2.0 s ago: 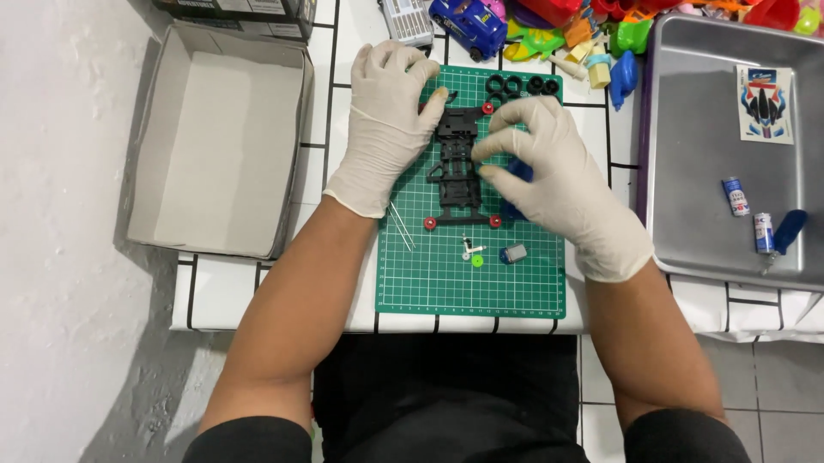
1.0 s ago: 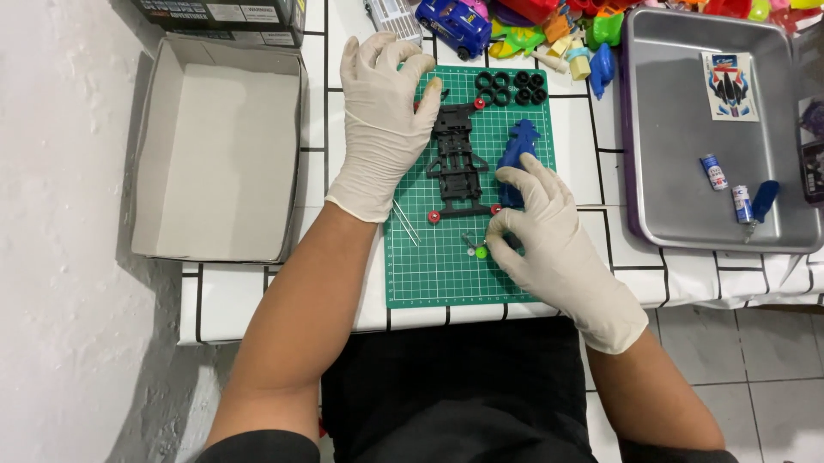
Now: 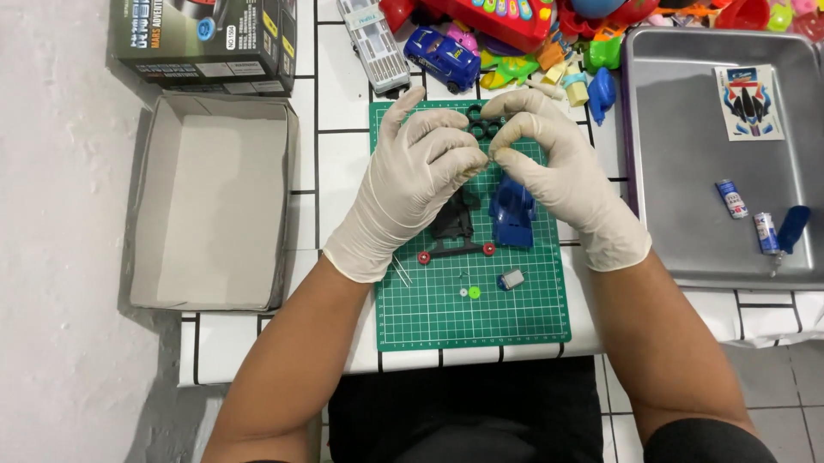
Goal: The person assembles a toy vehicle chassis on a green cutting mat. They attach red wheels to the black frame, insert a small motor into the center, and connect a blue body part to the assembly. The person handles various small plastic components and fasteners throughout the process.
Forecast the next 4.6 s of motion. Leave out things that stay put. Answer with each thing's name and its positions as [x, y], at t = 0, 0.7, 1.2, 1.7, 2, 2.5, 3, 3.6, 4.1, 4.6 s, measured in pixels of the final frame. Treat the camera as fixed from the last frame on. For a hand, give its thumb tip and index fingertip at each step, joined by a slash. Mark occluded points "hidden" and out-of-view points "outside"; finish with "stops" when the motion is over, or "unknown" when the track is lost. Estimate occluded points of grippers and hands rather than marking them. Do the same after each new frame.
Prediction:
L-shaped metal contact: [489, 154] [487, 162] [460, 212] [450, 211] [449, 211] [448, 211] [442, 216] stops
left hand: [479, 153]/[481, 156] [473, 148]/[486, 146] [440, 160]/[448, 131] [437, 167]/[447, 143] stops
right hand: [493, 151]/[497, 160] [481, 165]/[481, 155] [467, 215]/[466, 214] [456, 213]/[457, 215] [458, 209]/[459, 212] [459, 212]/[452, 210] [447, 223]/[444, 211] [460, 214]/[449, 211] [463, 209]/[457, 199] [466, 209]/[451, 199]

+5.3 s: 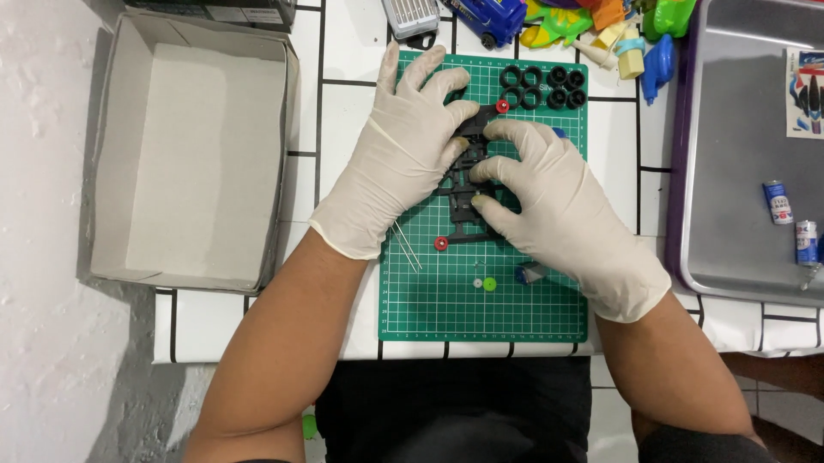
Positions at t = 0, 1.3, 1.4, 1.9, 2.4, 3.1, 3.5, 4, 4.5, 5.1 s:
small metal contact clip: [476, 265] [476, 265] [476, 265] [476, 265] [476, 264] [537, 139] [532, 136] [520, 140] [517, 144] [523, 146]
left hand: [460, 139]/[475, 111] [461, 139]/[475, 108] [460, 140]/[476, 109] [463, 139]/[476, 105] [456, 105]/[462, 80] [541, 150]/[535, 126] [536, 137]/[531, 127] [517, 129]/[521, 124] [525, 133]/[514, 140] [530, 145]/[529, 134]
right hand: [476, 198]/[481, 179] [492, 186]/[489, 185] [492, 188]/[490, 186] [484, 239]/[488, 245] [468, 255]/[491, 266] [550, 135]/[549, 128] [540, 141]/[538, 132] [526, 146]/[534, 137] [518, 146]/[523, 143] [526, 142]/[537, 143]

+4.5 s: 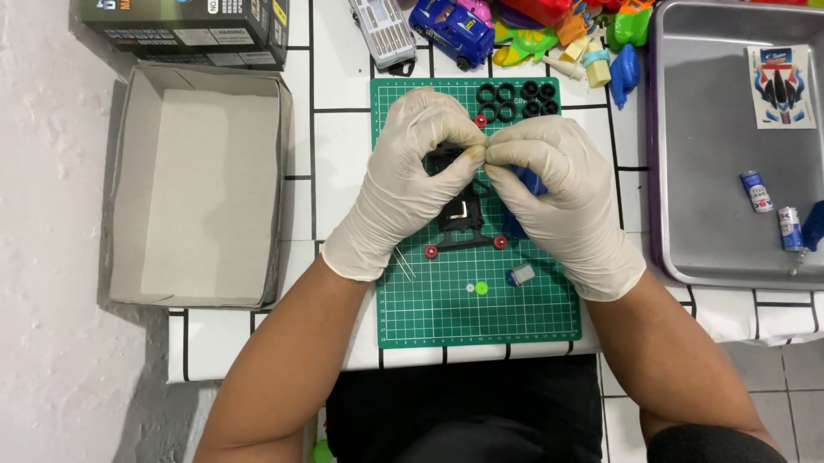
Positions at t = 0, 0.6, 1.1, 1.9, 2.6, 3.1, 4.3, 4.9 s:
small metal contact clip: [485, 153] [492, 155] [471, 172] [450, 207] [445, 202] [446, 202] [449, 208] [449, 208]
left hand: [490, 142]/[480, 150] [494, 153]/[492, 143] [465, 152]/[473, 109] [444, 184]/[449, 134] [441, 186]/[448, 135] [446, 185]/[449, 134] [446, 188]/[451, 131] [428, 97]/[413, 110]
right hand: [487, 155]/[490, 151] [494, 151]/[503, 151] [477, 172]/[479, 167] [450, 204]/[455, 201] [450, 192]/[454, 193] [450, 204]/[454, 190] [483, 173]/[468, 168] [616, 97]/[615, 123]

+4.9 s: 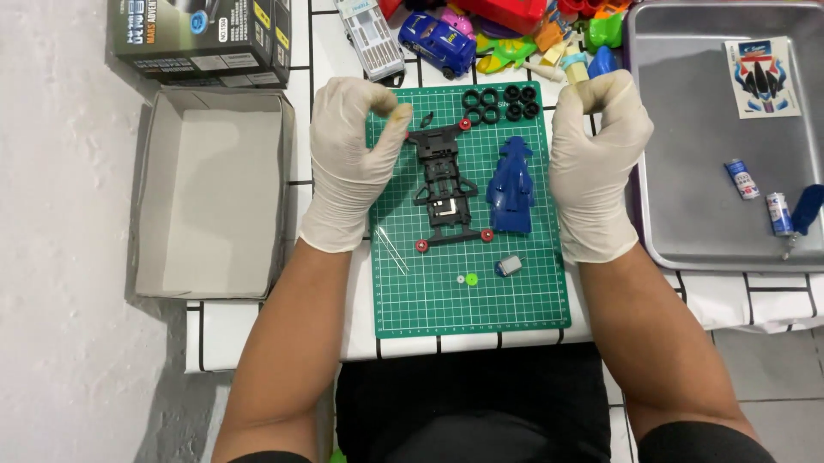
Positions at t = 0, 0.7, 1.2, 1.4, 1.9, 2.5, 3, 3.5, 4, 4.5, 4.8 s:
small silver and blue motor: [507, 266] [507, 266] [506, 272] [508, 283] [484, 263] [468, 273] [463, 279] [465, 279] [462, 277] [466, 281] [465, 284]
left hand: [403, 101]/[392, 112] [395, 105]/[400, 113] [433, 132]/[433, 130] [433, 131]/[432, 128] [445, 146]/[445, 142] [441, 145]/[441, 143] [450, 208]/[448, 213] [470, 293]/[466, 265] [466, 287]/[461, 267] [466, 285]/[460, 270] [466, 287]/[455, 275]
right hand: [580, 93]/[579, 116] [552, 185]/[549, 194] [508, 275]/[504, 260] [512, 291]/[512, 281] [483, 275]/[479, 253] [462, 286]/[461, 268] [463, 289]/[459, 278] [466, 288]/[460, 274] [463, 268]/[473, 282] [471, 278]/[488, 298] [465, 279]/[482, 298]

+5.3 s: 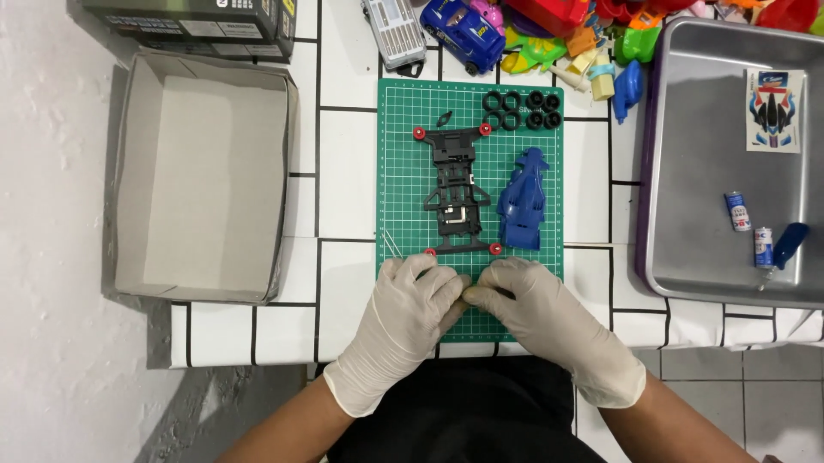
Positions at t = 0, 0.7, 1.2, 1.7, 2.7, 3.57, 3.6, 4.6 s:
small silver and blue motor: [463, 296] [467, 301] [436, 277] [487, 210] [484, 170] [451, 219] stops
small white gear: hidden hidden [444, 291] [502, 228] hidden hidden hidden hidden
left hand: [466, 294]/[458, 284] [470, 308]/[466, 289] [432, 278]/[444, 268] [505, 226]/[498, 205] [443, 184]/[452, 161] [444, 200]/[453, 165] [444, 200]/[452, 165] [436, 205]/[451, 165]
right hand: [466, 293]/[500, 312] [494, 295]/[490, 317] [509, 302]/[495, 291] [517, 205]/[503, 193] [482, 190]/[487, 150] [453, 227]/[446, 212] stops

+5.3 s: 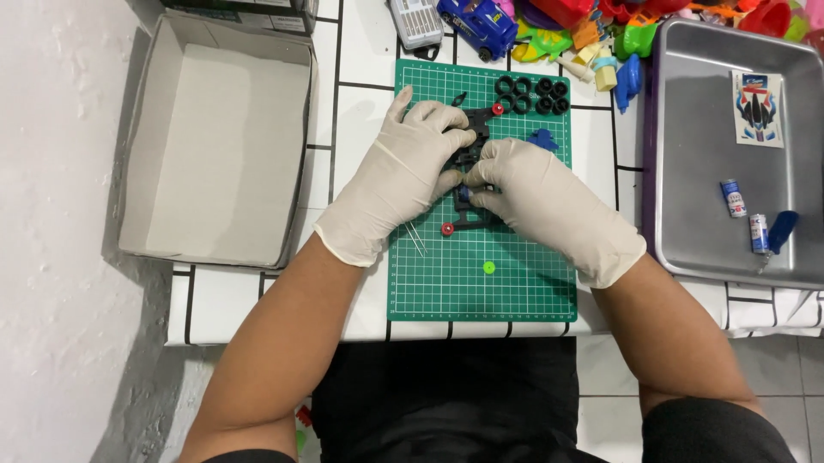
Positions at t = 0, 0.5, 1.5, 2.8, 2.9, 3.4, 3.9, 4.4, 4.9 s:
thin metal axle rod: [417, 235] [417, 235] [417, 235] [416, 236] [417, 235] [457, 193] [509, 134] [419, 133] [428, 135]
left hand: [456, 179]/[474, 141] [460, 180]/[471, 145] [431, 78]/[432, 50] [445, 92]/[456, 60] [444, 89]/[455, 60] [428, 91]/[448, 55] [521, 144]/[525, 136] [419, 144]/[424, 127] [431, 139]/[423, 139]
right hand: [473, 198]/[470, 190] [481, 194]/[481, 189] [443, 236]/[430, 223] [430, 261]/[393, 216] [430, 260]/[393, 216] [468, 220]/[462, 146] [527, 156]/[518, 99] [614, 76]/[614, 129] [630, 250]/[535, 224]

